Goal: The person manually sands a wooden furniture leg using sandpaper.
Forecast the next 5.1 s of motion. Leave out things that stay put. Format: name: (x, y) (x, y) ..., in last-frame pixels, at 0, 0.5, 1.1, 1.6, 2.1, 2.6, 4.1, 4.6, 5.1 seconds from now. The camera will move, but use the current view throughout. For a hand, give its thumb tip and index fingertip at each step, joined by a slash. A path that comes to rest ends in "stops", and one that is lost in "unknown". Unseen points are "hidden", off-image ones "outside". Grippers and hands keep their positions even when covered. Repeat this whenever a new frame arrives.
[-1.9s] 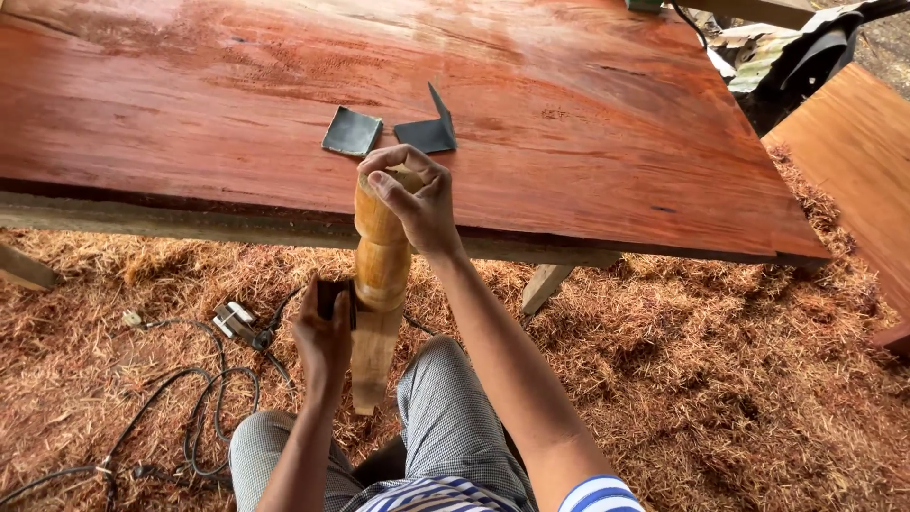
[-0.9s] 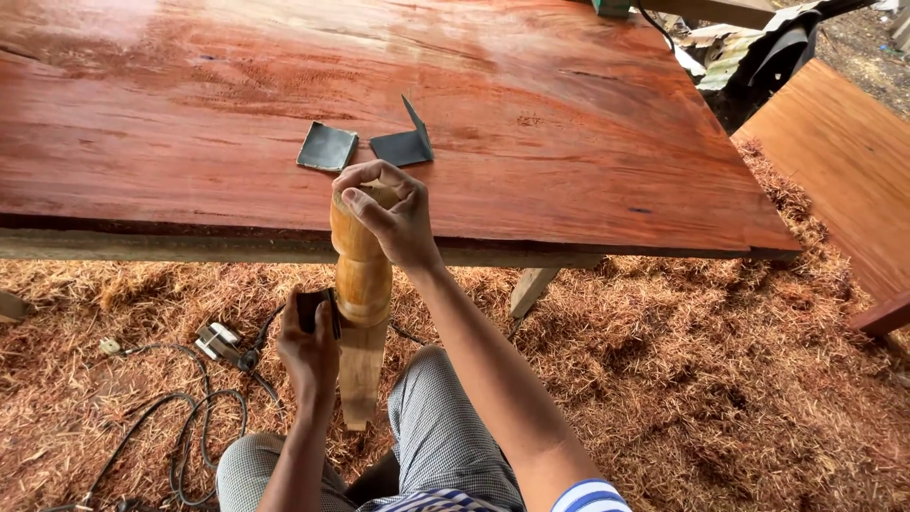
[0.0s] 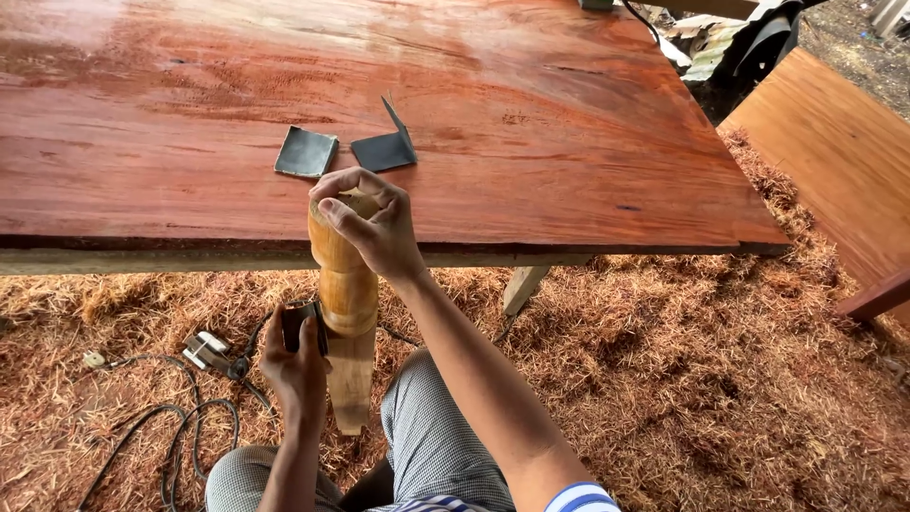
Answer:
turned wooden furniture leg: (348, 303) (346, 302) (337, 291) (327, 278) (333, 282) (335, 298) (342, 309) (340, 307) (334, 300)
right hand: (326, 205)/(321, 202) (323, 203)/(321, 201) (325, 206)/(319, 200) (327, 205)/(325, 201) (310, 268)/(388, 187) (310, 263)/(373, 196) (312, 263)/(367, 196) (313, 265)/(374, 202) (316, 263)/(376, 202)

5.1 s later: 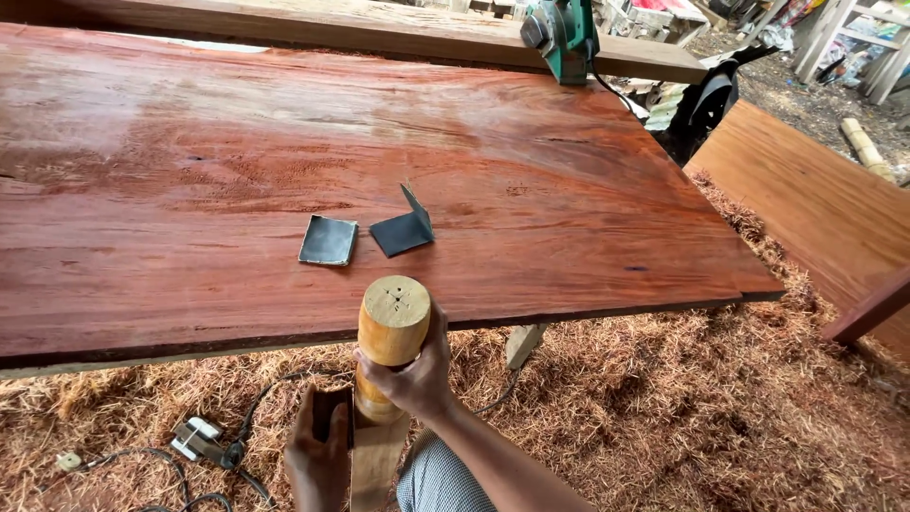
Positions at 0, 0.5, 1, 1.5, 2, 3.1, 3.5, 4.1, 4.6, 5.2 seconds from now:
turned wooden furniture leg: (381, 394) (388, 396) (391, 399) (391, 404) (390, 408) (393, 410) (392, 408) stops
dark folded sandpaper: (331, 411) (337, 418) (336, 406) (335, 419) (332, 408) (340, 428) (343, 435) (336, 408) (336, 400) (334, 397)
left hand: (339, 405)/(307, 385) (347, 415)/(316, 399) (345, 401)/(324, 385) (345, 418)/(317, 400) (341, 407)/(309, 387) (344, 424)/(321, 408) (347, 426)/(346, 419) (345, 406)/(337, 388) (345, 403)/(343, 394) (342, 399)/(325, 376)

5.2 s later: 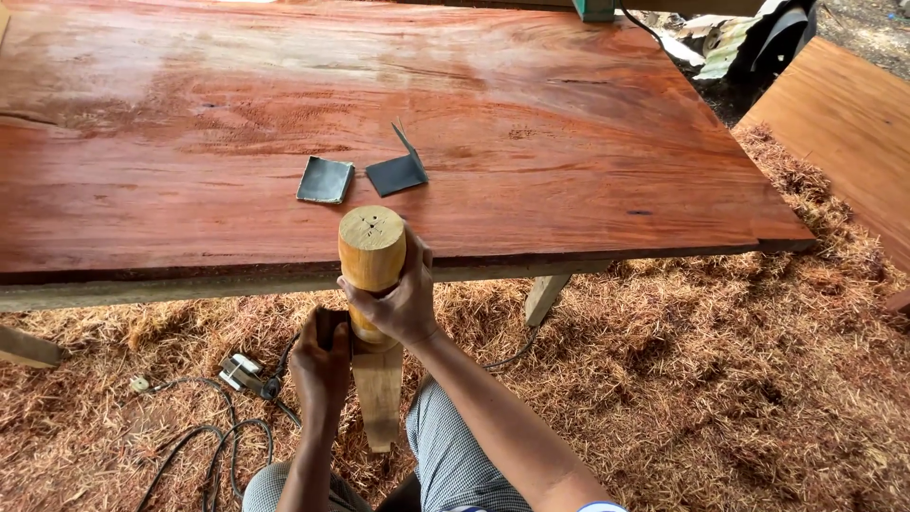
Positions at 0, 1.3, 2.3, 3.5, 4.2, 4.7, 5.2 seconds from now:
turned wooden furniture leg: (373, 327) (372, 327) (375, 324) (371, 320) (368, 317) (341, 306) (366, 311)
dark folded sandpaper: (331, 327) (330, 338) (329, 331) (344, 356) (339, 346) (327, 348) (326, 333)
left hand: (338, 328)/(324, 308) (337, 341)/(326, 326) (337, 331)/(311, 314) (350, 355)/(321, 341) (345, 340)/(315, 326) (331, 343)/(304, 327) (329, 321)/(329, 310)
right hand: (342, 284)/(400, 222) (343, 278)/(405, 218) (339, 269)/(404, 217) (343, 271)/(407, 218) (355, 287)/(411, 236) (359, 234)/(391, 158) (291, 239)/(338, 234)

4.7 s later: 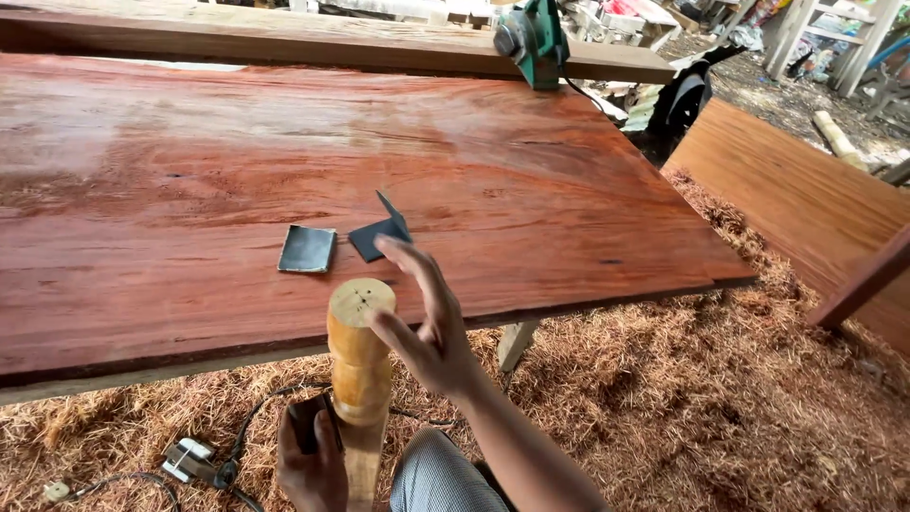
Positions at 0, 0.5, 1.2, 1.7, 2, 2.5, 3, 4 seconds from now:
turned wooden furniture leg: (361, 390) (365, 383) (380, 390) (375, 398) (375, 397) (365, 391) (363, 403) (366, 408)
dark folded sandpaper: (313, 422) (312, 407) (332, 430) (336, 444) (326, 414) (345, 487) (354, 454) (318, 413)
left hand: (318, 417)/(286, 402) (316, 394)/(313, 380) (335, 422)/(332, 408) (342, 440)/(334, 420) (330, 408)/(328, 394) (351, 479)/(330, 455) (355, 466)/(333, 419) (327, 407)/(290, 386)
right hand: (378, 315)/(399, 236) (287, 317)/(331, 305) (290, 319)/(342, 310) (285, 316)/(345, 314) (283, 313)/(340, 310) (295, 302)/(332, 297) (293, 306)/(335, 300) (291, 314)/(330, 300)

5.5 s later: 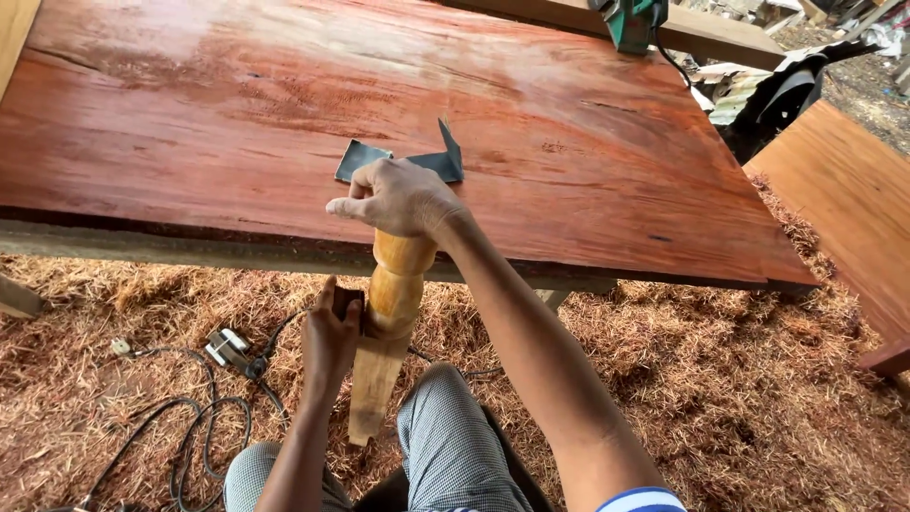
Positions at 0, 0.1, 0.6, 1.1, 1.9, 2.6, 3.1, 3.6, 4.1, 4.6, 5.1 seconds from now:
turned wooden furniture leg: (391, 309) (392, 307) (396, 312) (403, 312) (391, 336) (402, 325) (421, 316) (405, 321) stops
dark folded sandpaper: (347, 304) (347, 323) (345, 334) (349, 335) (354, 402) (376, 352) (380, 347) (364, 335) (368, 336) (366, 334) (368, 345)
left hand: (353, 307)/(329, 281) (351, 324)/(327, 296) (352, 329)/(327, 299) (357, 329)/(333, 300) (361, 406)/(326, 372) (378, 351)/(349, 323) (385, 350)/(354, 322) (365, 335)/(338, 311) (371, 336)/(344, 312) (372, 334)/(338, 311) (374, 347)/(342, 322)
right hand: (329, 208)/(365, 214) (329, 210)/(364, 214) (329, 211)/(366, 214) (335, 209)/(369, 212) (360, 232)/(371, 224) (374, 232)/(382, 229) (379, 218)/(399, 223) (356, 229)/(378, 229) stops

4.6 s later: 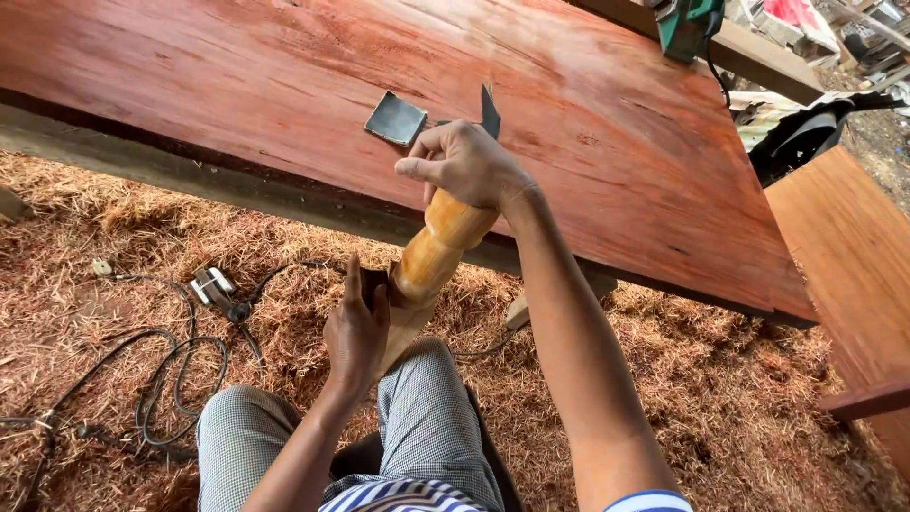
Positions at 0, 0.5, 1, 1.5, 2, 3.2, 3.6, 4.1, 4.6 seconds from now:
turned wooden furniture leg: (422, 270) (424, 273) (422, 274) (420, 273) (423, 278) (424, 281) (422, 280) (405, 282) (387, 286)
dark folded sandpaper: (373, 287) (373, 299) (372, 290) (371, 283) (370, 286) (366, 284) (367, 281) (351, 285) (328, 288)
left hand: (379, 289)/(347, 259) (379, 301)/(351, 271) (378, 291)/(351, 260) (374, 285)/(350, 256) (375, 288)/(350, 257) (371, 284)/(348, 254) (369, 280)/(348, 253) (354, 285)/(327, 260) (332, 283)/(302, 266)
right hand: (398, 167)/(415, 180) (397, 169)/(414, 182) (398, 166)/(415, 180) (398, 165)/(414, 180) (400, 158)/(418, 175) (400, 158)/(423, 176) (399, 158)/(421, 174) (399, 141)/(415, 162) (398, 118)/(410, 137)

